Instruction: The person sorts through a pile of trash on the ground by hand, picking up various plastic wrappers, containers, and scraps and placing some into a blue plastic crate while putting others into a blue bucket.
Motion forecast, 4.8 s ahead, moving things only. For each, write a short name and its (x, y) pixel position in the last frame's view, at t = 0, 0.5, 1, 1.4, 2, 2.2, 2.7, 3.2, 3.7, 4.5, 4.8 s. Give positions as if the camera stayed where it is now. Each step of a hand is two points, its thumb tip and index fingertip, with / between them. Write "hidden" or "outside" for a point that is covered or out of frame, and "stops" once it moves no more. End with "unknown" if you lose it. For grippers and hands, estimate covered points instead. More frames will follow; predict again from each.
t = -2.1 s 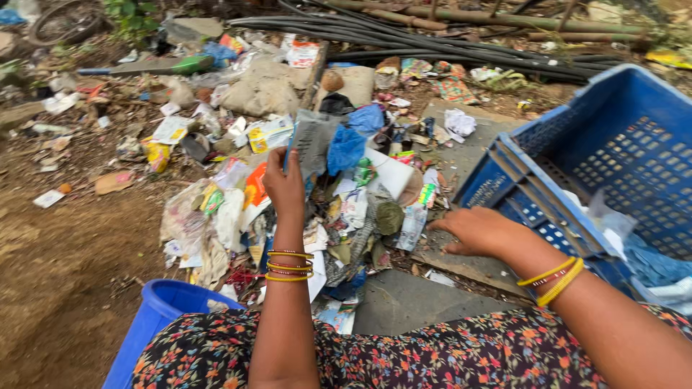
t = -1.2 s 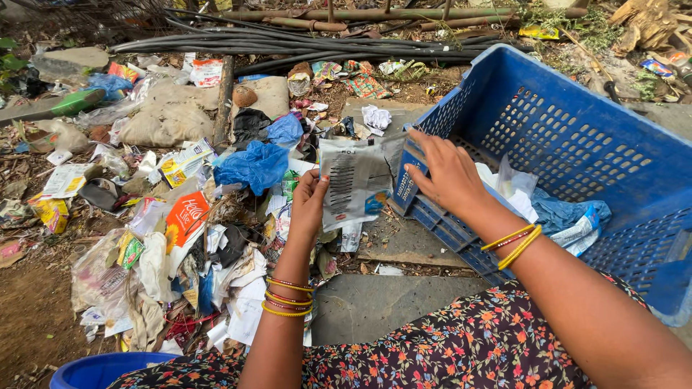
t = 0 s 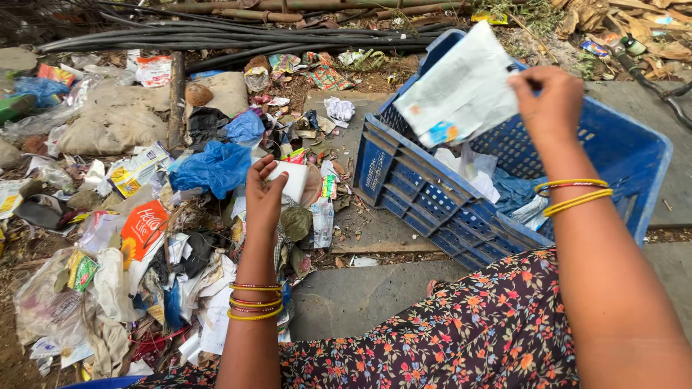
silver-white printed plastic pouch: (458, 89) (504, 124) hidden hidden hidden hidden hidden hidden (475, 178) stops
orange and white sunflower oil pouch: (143, 236) (143, 236) (143, 236) (143, 236) (143, 236) (143, 236) (134, 229) (228, 184) (302, 209) (333, 191) (327, 197)
left hand: (285, 174)/(270, 156) (276, 180)/(263, 168) (217, 194)/(204, 186) (153, 248)/(143, 252) (141, 258)/(141, 261) (132, 261)/(138, 265) (136, 222)/(135, 224) (221, 177)/(209, 166) (286, 189)/(279, 191) (313, 182)/(299, 165) (315, 185)/(304, 166)
right hand: (513, 81)/(521, 76) (514, 100)/(518, 99) (416, 187)/(404, 169) (369, 251)/(347, 233) (376, 236)/(355, 227) (375, 230)/(352, 220) (372, 229)/(352, 216) (367, 224)/(346, 205) (380, 215)/(364, 200) (354, 209)/(343, 158) (349, 204)/(338, 167)

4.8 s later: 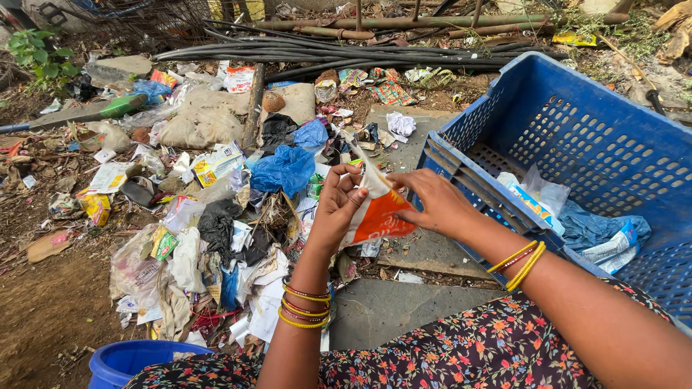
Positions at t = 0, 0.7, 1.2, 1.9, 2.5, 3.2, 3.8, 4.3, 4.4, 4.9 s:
orange and white sunflower oil pouch: (376, 205) (445, 123) (581, 145) hidden hidden hidden hidden hidden hidden hidden
small crumpled white paper scrap: (269, 268) (269, 268) (269, 268) (269, 268) (269, 268) (272, 256) (340, 195) (461, 130) (505, 114) (538, 195)
white paper sheet: (265, 310) (265, 310) (265, 310) (265, 310) (265, 310) (265, 310) (265, 310) (265, 310) (266, 300) (269, 265)
left hand: (367, 192)/(359, 173) (345, 178)/(336, 156) (343, 168)/(335, 154) (236, 197)/(215, 187) (249, 260)/(242, 259) (271, 263)/(267, 260) (327, 200)/(319, 194) (323, 204)/(298, 176) (301, 212)/(273, 188) (284, 275)/(262, 261)
right hand: (397, 215)/(390, 178) (486, 136)/(479, 127) (602, 148)/(625, 131) (464, 187)/(454, 165) (430, 219)/(414, 197) (432, 218)/(424, 200) (384, 209)/(376, 181) (480, 134)/(479, 119) (507, 122)/(510, 105) (504, 133)/(507, 113)

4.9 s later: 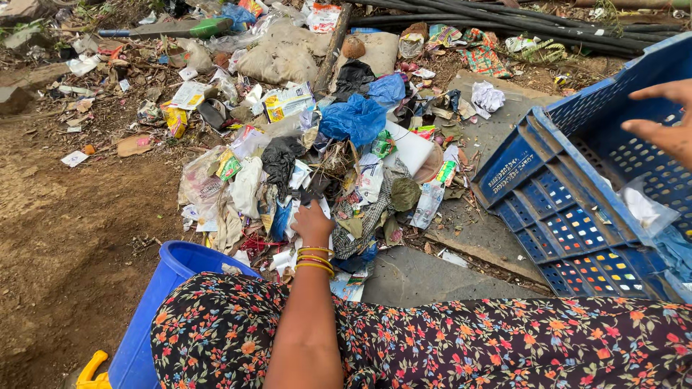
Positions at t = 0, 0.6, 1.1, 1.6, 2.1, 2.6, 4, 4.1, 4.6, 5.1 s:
white paper sheet: (321, 210) (319, 209) (308, 193) (402, 144) (436, 189) (455, 142) (624, 216) stops
left hand: (332, 223)/(314, 205) (322, 219)/(312, 209) (283, 169)/(283, 151) (372, 146)/(375, 112) (430, 167)/(446, 135) (421, 142)/(413, 111) (292, 152)/(279, 141) (290, 168)/(278, 159) (322, 178)/(315, 171) (410, 179)/(409, 163)
right hand: (622, 128)/(636, 105) (584, 151)/(595, 123) (562, 154)/(573, 127) (503, 169)/(501, 144) (468, 184)/(472, 165) (525, 148)/(527, 139) (556, 162)/(556, 140) (540, 164)/(537, 142) (508, 180)/(506, 158) (508, 194)/(495, 172)

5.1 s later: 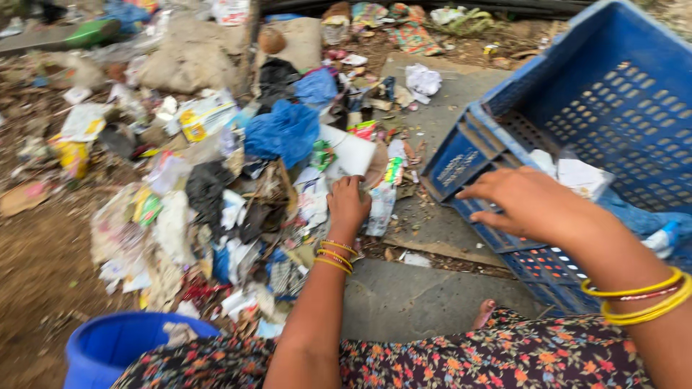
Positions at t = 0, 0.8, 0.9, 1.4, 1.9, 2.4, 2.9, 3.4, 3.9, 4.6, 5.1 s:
white foam sheet: (349, 152) (333, 140) (331, 134) (329, 135) (323, 146) (376, 184) (372, 171) (347, 168) (385, 188) (393, 181) (376, 192)
left hand: (366, 196)/(360, 179) (366, 151)/(371, 134) (365, 146)/(368, 127) (317, 102)/(292, 61) (292, 190)/(275, 149) (348, 220)/(374, 187) (355, 220)/(389, 199) (322, 210)/(349, 179) (344, 220)/(367, 184) (396, 211)/(364, 171) (422, 216)/(395, 220)
right hand: (477, 222)/(459, 195) (495, 224)/(478, 198) (495, 224)/(478, 199) (476, 209)/(456, 183) (437, 202)/(424, 159) (442, 216)/(434, 164) (448, 182)/(448, 169) (469, 171)/(477, 156) (446, 208)/(434, 165) (452, 195)/(446, 156) (437, 179)/(439, 151)

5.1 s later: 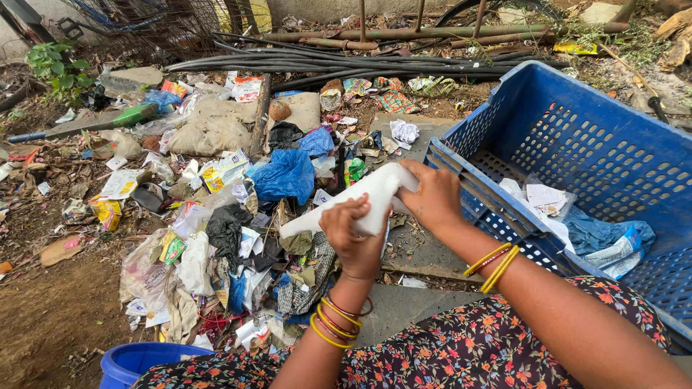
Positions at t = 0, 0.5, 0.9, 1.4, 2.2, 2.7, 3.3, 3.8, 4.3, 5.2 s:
white foam sheet: (357, 202) (394, 166) (597, 75) (533, 203) stops
crumpled black plastic bag: (226, 228) (226, 228) (226, 228) (226, 228) (226, 228) (226, 228) (226, 228) (219, 221) (325, 197) (451, 142)
blue and white detergent pouch: (250, 242) (250, 242) (250, 242) (250, 242) (250, 242) (250, 242) (250, 242) (239, 237) (224, 240) (224, 240)
left hand: (387, 210)/(365, 211) (375, 200)/(333, 173) (354, 176)/(330, 158) (329, 172)/(310, 159) (222, 209)/(206, 206) (253, 277)/(233, 281) (275, 271)/(257, 262) (255, 244)/(229, 235) (314, 195)/(310, 180) (311, 192)/(303, 173)
right hand: (399, 185)/(399, 166) (452, 170)/(445, 139) (644, 104)/(687, 77) (609, 132)/(647, 112) (416, 226)/(400, 203) (419, 227)/(408, 204) (423, 225)/(412, 203) (424, 223)/(414, 201) (400, 211)/(391, 186) (486, 126)/(496, 116)

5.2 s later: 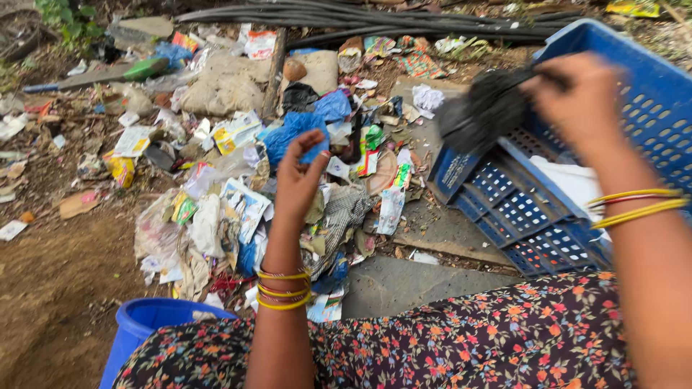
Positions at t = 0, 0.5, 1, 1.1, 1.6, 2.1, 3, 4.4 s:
crumpled black plastic bag: (483, 109) (529, 139) (572, 167) (572, 167) (572, 167) (572, 167) (572, 167) hidden
blue and white detergent pouch: (244, 207) (244, 207) (244, 207) (244, 207) (244, 207) (244, 207) (297, 153) (445, 117)
left hand: (327, 156)/(320, 136) (285, 152)/(274, 134) (264, 160)/(253, 144) (260, 164)/(250, 150) (255, 213)/(254, 212) (250, 223)/(255, 226) (308, 161)/(298, 152) (404, 189)/(389, 162)

